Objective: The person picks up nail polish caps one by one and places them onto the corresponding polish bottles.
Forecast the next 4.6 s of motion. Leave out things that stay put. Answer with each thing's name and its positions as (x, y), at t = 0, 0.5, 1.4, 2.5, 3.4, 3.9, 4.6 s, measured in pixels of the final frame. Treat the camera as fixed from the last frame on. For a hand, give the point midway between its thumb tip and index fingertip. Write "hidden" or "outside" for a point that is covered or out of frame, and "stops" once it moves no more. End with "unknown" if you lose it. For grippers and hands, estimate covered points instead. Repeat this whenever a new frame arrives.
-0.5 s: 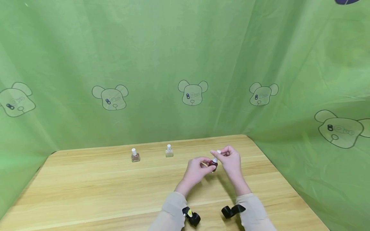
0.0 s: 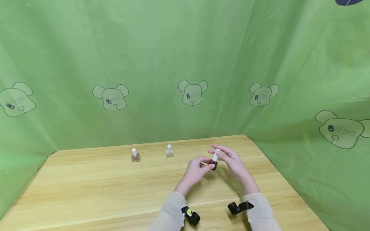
dark red nail polish bottle: (213, 165) (213, 165) (211, 166) (202, 159) (199, 151) stops
white nail polish cap: (216, 155) (217, 155) (215, 155) (204, 152) (199, 145) stops
left hand: (222, 162) (223, 163) (221, 164) (212, 158) (209, 151) stops
right hand: (222, 148) (223, 152) (222, 154) (239, 143) (266, 148) stops

